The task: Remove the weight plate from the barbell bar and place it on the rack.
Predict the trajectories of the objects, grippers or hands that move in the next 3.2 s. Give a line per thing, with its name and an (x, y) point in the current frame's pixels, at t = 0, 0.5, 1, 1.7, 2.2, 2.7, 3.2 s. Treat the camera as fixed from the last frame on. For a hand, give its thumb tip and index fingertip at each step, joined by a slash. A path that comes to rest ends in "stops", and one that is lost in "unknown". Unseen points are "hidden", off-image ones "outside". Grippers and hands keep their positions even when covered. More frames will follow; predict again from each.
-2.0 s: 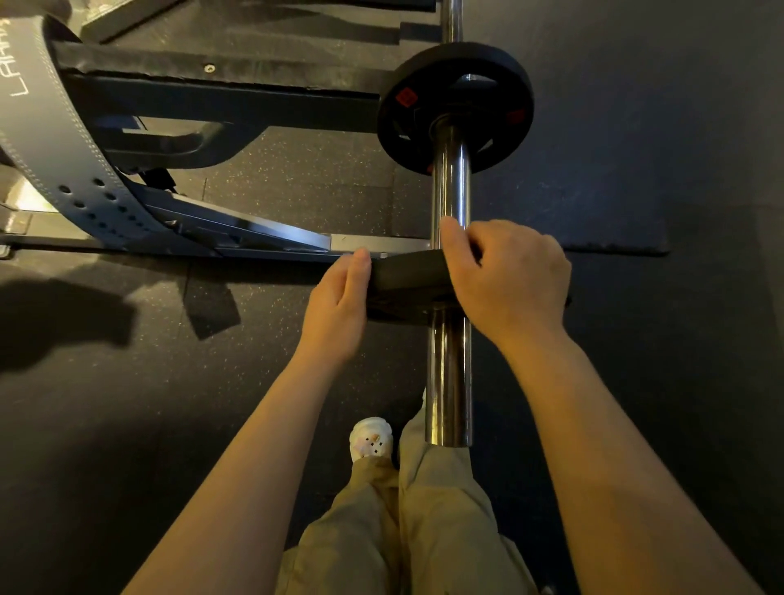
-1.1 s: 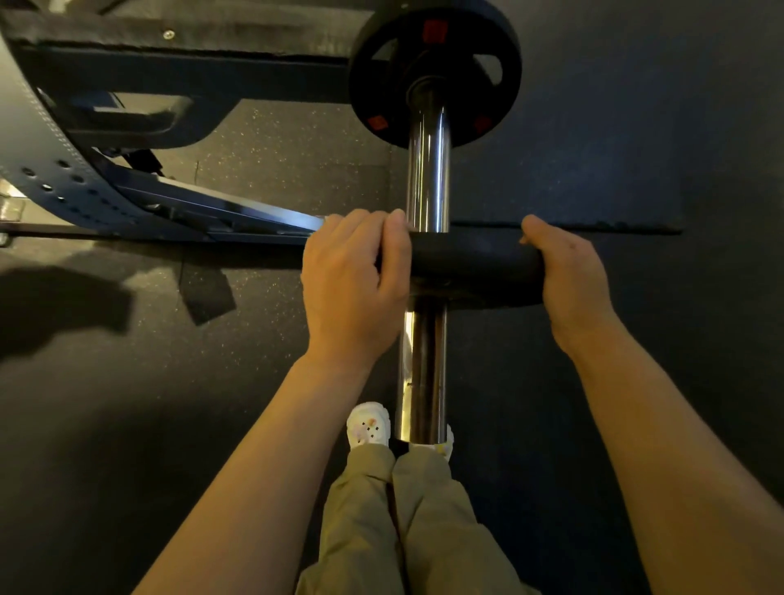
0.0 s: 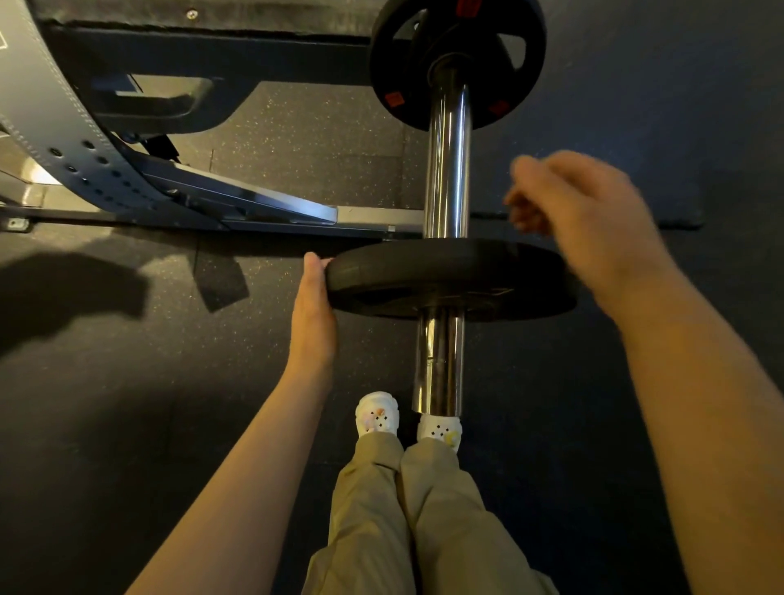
larger black weight plate: (450, 278) (453, 310) (455, 317) (450, 321) (449, 347) (447, 360) (442, 487)
left hand: (318, 258)/(360, 267) (388, 243)/(384, 283) (348, 263)/(387, 280) (401, 276)/(420, 295) (317, 297)/(356, 321) (329, 306)/(348, 327) (325, 408)/(339, 430)
right hand: (520, 163)/(504, 200) (544, 257)/(531, 291) (587, 237)/(540, 274) (555, 273)/(538, 320) (554, 313)/(551, 342) (556, 308)/(542, 340) (553, 433)/(546, 471)

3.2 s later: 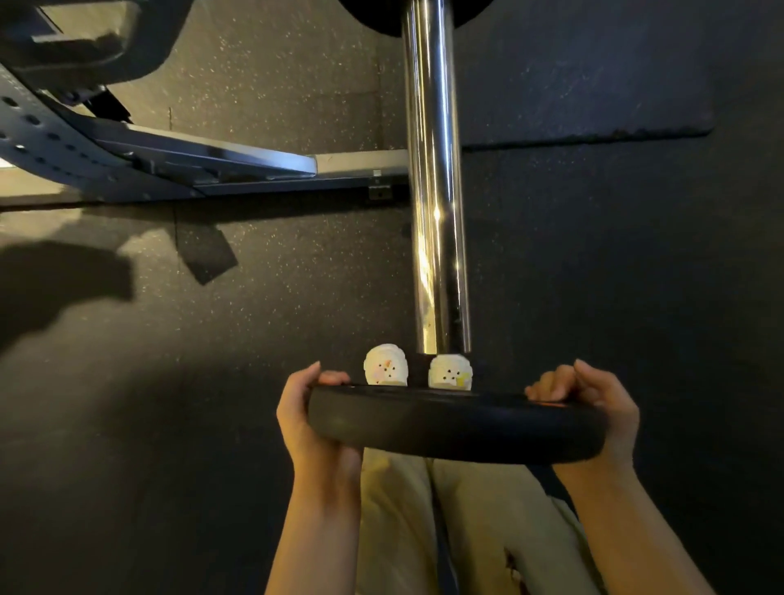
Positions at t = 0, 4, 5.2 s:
larger black weight plate: (456, 424) outside outside
left hand: (323, 361)/(339, 380) outside outside
right hand: (569, 358)/(564, 396) outside outside

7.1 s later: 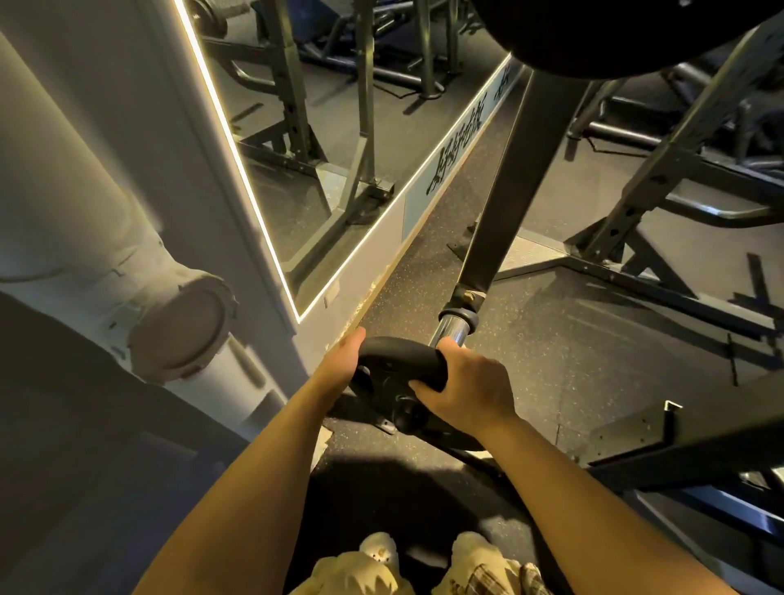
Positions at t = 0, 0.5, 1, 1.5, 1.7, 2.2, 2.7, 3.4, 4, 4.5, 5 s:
larger black weight plate: (414, 393) (425, 390) (417, 385) (425, 382) (436, 387) (429, 376) (425, 372) (440, 370) (426, 366) (433, 367) (445, 362)
left hand: (370, 327)/(376, 352) (417, 351)/(411, 354) (374, 334)/(377, 343) (387, 322)/(391, 342) (454, 333)/(431, 352) (406, 311)/(407, 334) (370, 305)/(381, 331) (468, 322)/(444, 340) (371, 317)/(386, 332) (388, 306)/(398, 324) (456, 312)/(452, 332)
right hand: (409, 373)/(429, 347) (450, 410)/(476, 394) (417, 372)/(437, 346) (440, 386)/(466, 371) (465, 413)/(487, 400) (456, 381)/(475, 365) (424, 361)/(452, 344) (463, 401)/(489, 399) (427, 351)/(445, 326) (454, 376)/(477, 360) (464, 393)/(482, 393)

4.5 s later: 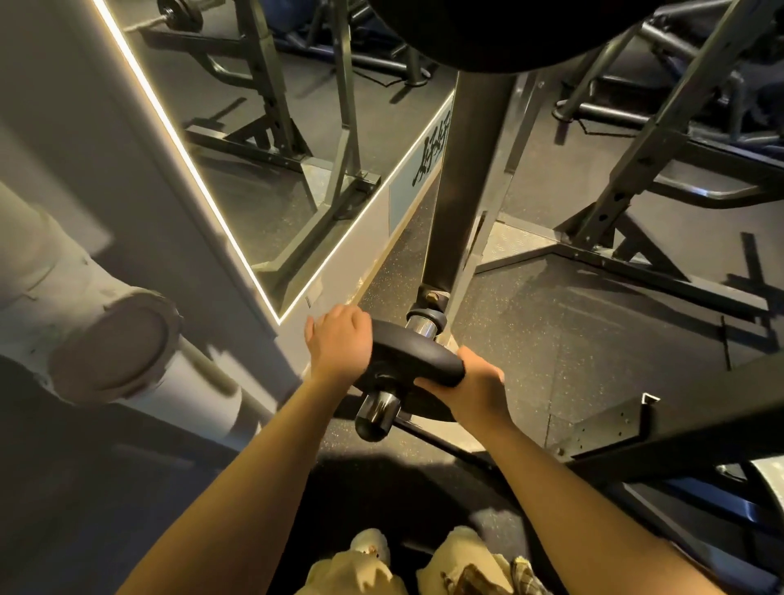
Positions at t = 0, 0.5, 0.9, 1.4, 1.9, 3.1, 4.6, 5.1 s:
larger black weight plate: (396, 372) (408, 366) (396, 367) (397, 365) (407, 363) (411, 357) (412, 345) (417, 343)
left hand: (348, 310)/(360, 328) (413, 315)/(412, 336) (338, 313)/(346, 333) (368, 310)/(368, 327) (439, 335)/(428, 330) (420, 303)/(409, 319) (374, 293)/(375, 295) (435, 291)/(436, 303)
right hand: (416, 380)/(442, 362) (429, 396)/(450, 395) (398, 353)/(419, 335) (422, 375)/(447, 361) (435, 400)/(451, 389) (436, 379)/(453, 360) (430, 357)/(444, 338) (443, 379)/(463, 368)

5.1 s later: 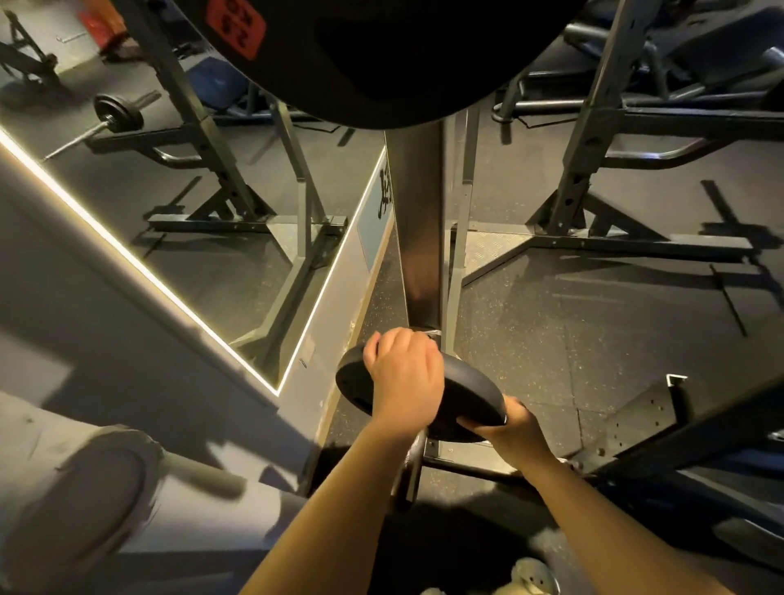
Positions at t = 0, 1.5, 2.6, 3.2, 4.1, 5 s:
larger black weight plate: (421, 393) (425, 375) (423, 371) (421, 371) (408, 375) (408, 375)
left hand: (424, 337)/(429, 347) (415, 322)/(420, 339) (400, 312)/(366, 316) (355, 349)/(347, 350) (524, 380)/(537, 400) outside
right hand: (459, 422)/(476, 403) (460, 400)/(466, 380) (451, 390)/(468, 366) (431, 361)/(452, 340) (700, 420)/(701, 357) unknown

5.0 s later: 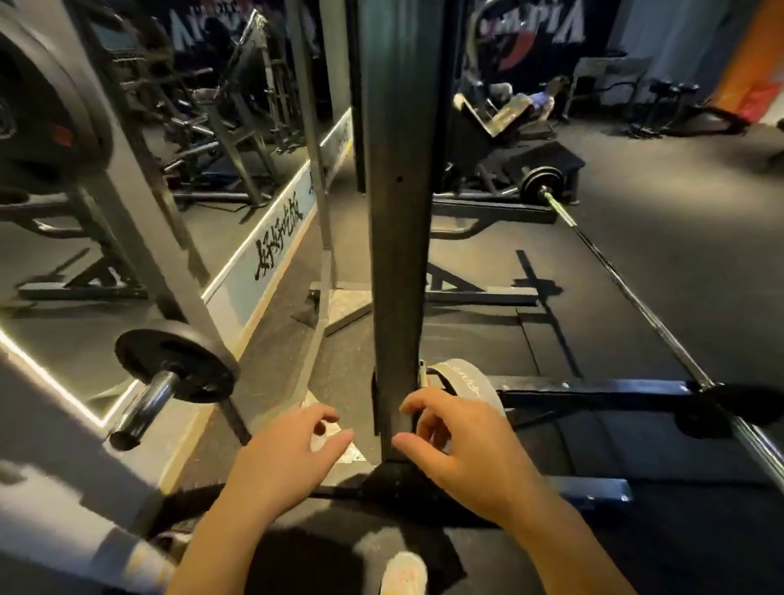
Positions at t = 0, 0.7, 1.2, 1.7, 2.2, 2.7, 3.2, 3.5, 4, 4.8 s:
small black weight plate with red labels: (725, 409) (725, 409) (725, 409) (725, 409) (737, 417) (738, 418) (737, 421) (734, 417) (717, 414) (732, 415)
left hand: (357, 425)/(349, 406) outside outside outside (748, 418)/(731, 403) (745, 413)/(730, 402) (745, 403)/(739, 395) (749, 398)/(742, 391) (732, 424)/(709, 412) (738, 403)/(740, 385)
right hand: (389, 437)/(390, 406) outside outside outside (778, 417)/(768, 400) (776, 414)/(769, 397) (777, 427)/(779, 409) (774, 428)/(779, 412) (770, 412)/(759, 387) (776, 430)/(781, 412)

